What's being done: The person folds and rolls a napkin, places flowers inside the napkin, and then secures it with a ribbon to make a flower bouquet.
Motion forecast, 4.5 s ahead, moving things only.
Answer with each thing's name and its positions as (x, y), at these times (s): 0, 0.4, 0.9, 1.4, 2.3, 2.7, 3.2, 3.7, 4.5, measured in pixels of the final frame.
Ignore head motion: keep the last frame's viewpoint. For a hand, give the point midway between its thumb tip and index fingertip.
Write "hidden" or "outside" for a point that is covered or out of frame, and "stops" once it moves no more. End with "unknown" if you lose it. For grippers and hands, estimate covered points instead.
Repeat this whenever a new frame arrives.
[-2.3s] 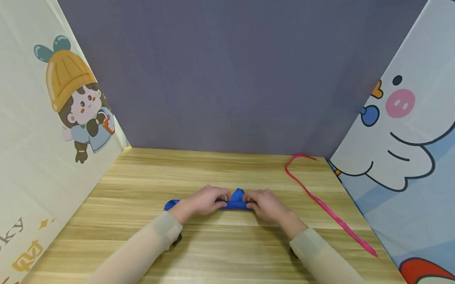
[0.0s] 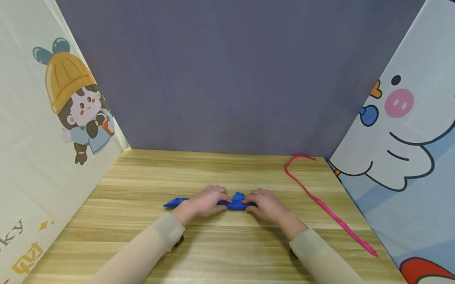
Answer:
blue napkin: (229, 205) (229, 205) (227, 205) (227, 204) (222, 199) (223, 196) (229, 196) (233, 198) (233, 198)
right hand: (247, 208) (246, 205) (246, 210) (246, 205) (246, 207) (245, 209) (240, 219) (238, 224) (238, 222)

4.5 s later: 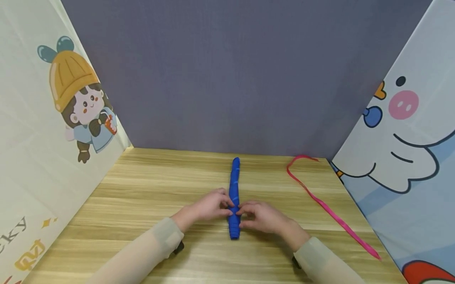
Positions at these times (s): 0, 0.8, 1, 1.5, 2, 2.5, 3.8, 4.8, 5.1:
pink ribbon: (318, 200) (318, 200) (318, 200) (318, 200) (318, 200) (318, 200) (311, 191) (278, 177) (266, 181)
left hand: (234, 214) (236, 219) (236, 218) (236, 216) (236, 216) (237, 215) (223, 210) (240, 195) (256, 187)
right hand: (239, 223) (242, 223) (242, 223) (243, 224) (244, 222) (286, 193) (313, 192) (281, 181) (268, 182)

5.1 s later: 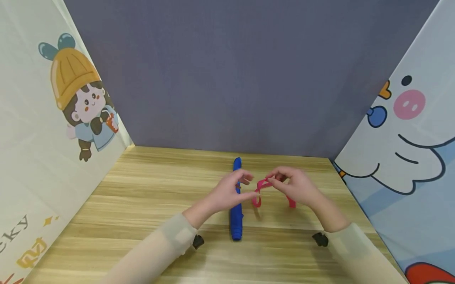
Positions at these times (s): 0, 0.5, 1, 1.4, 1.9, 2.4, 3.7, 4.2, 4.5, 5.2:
pink ribbon: (269, 181) (257, 180) (255, 181) (251, 182) (247, 187) (247, 190) (243, 173) (240, 168) (239, 165) (239, 154)
left hand: (258, 187) (257, 185) (243, 189) (231, 181) (221, 190) (221, 189) (226, 173) (222, 168) (222, 164) (229, 157)
right hand: (271, 182) (268, 180) (270, 182) (273, 184) (273, 189) (273, 194) (262, 176) (262, 169) (262, 167) (253, 160)

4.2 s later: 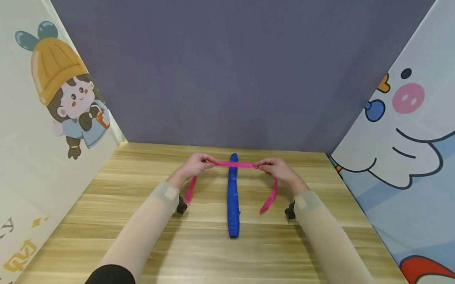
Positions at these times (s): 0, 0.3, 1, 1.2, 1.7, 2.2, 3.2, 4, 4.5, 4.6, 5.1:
pink ribbon: (237, 165) (236, 162) (235, 150) (237, 155) (236, 159) (235, 164) (234, 172) (234, 175) (234, 179) stops
left hand: (218, 164) (218, 161) (225, 153) (227, 155) (230, 164) (234, 169) (234, 176) (233, 182) (233, 186) stops
right hand: (258, 166) (258, 163) (249, 156) (247, 158) (242, 165) (239, 170) (238, 177) (236, 182) (237, 185) (237, 185) (237, 189)

